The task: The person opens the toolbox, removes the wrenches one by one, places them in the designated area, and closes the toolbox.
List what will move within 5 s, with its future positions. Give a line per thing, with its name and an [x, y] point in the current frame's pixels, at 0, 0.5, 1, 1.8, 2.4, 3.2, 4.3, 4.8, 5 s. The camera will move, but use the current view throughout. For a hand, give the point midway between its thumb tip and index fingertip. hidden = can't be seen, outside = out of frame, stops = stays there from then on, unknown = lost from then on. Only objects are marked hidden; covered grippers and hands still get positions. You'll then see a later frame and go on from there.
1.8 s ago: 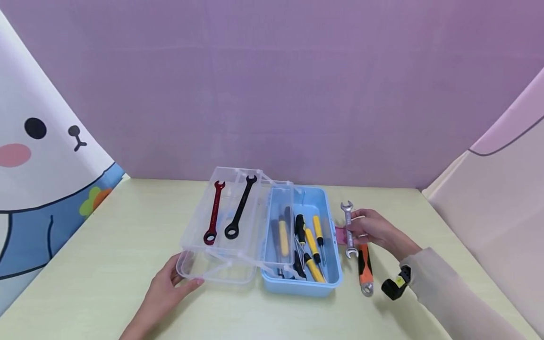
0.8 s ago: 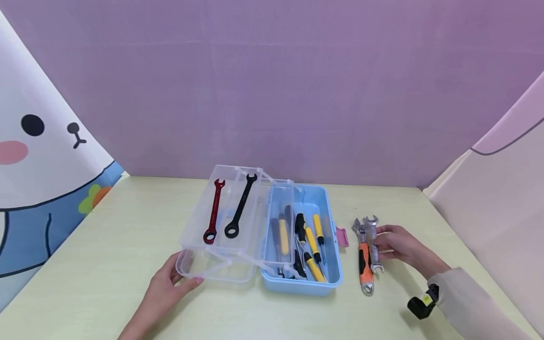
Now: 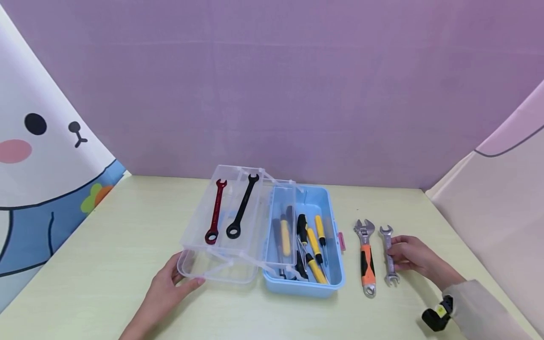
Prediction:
right hand: [386, 251] [393, 253] [393, 256] [394, 259] [392, 260] [391, 261] [387, 238] [375, 228] [368, 224]

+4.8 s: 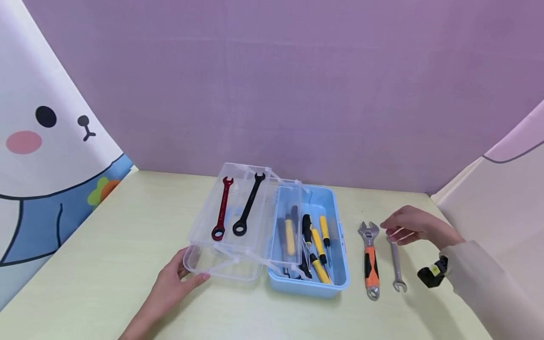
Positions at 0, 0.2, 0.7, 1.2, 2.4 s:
right hand: [380, 230] [373, 226] [354, 212] [338, 203] [289, 188]

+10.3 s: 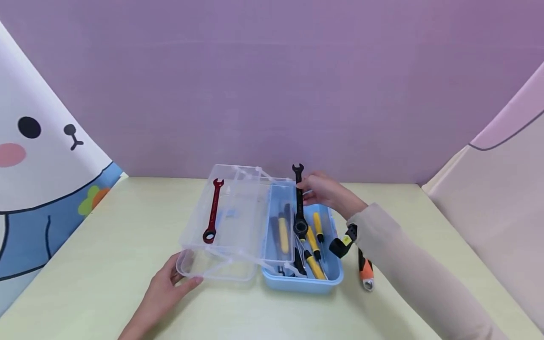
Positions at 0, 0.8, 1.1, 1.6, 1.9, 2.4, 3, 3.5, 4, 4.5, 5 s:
black combination wrench: [299, 200] [324, 203] [333, 206] [349, 212] [360, 216] [376, 227] [393, 238] [406, 244] [408, 250] [410, 253] [408, 254]
right hand: [295, 186] [319, 191] [327, 195] [344, 202] [354, 206] [368, 215] [386, 226] [397, 233] [400, 241] [402, 244] [401, 246]

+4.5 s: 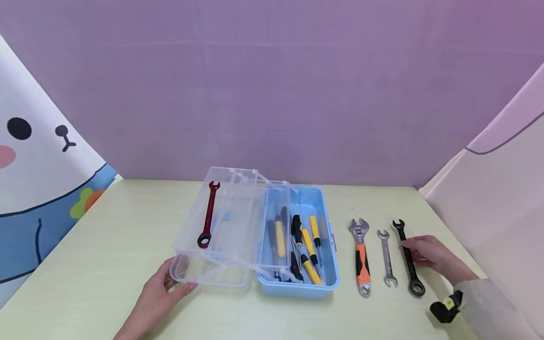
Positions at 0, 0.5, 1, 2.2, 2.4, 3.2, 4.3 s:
right hand: [400, 247] [399, 249] [402, 249] [408, 253] [404, 251] [399, 227] [351, 195]

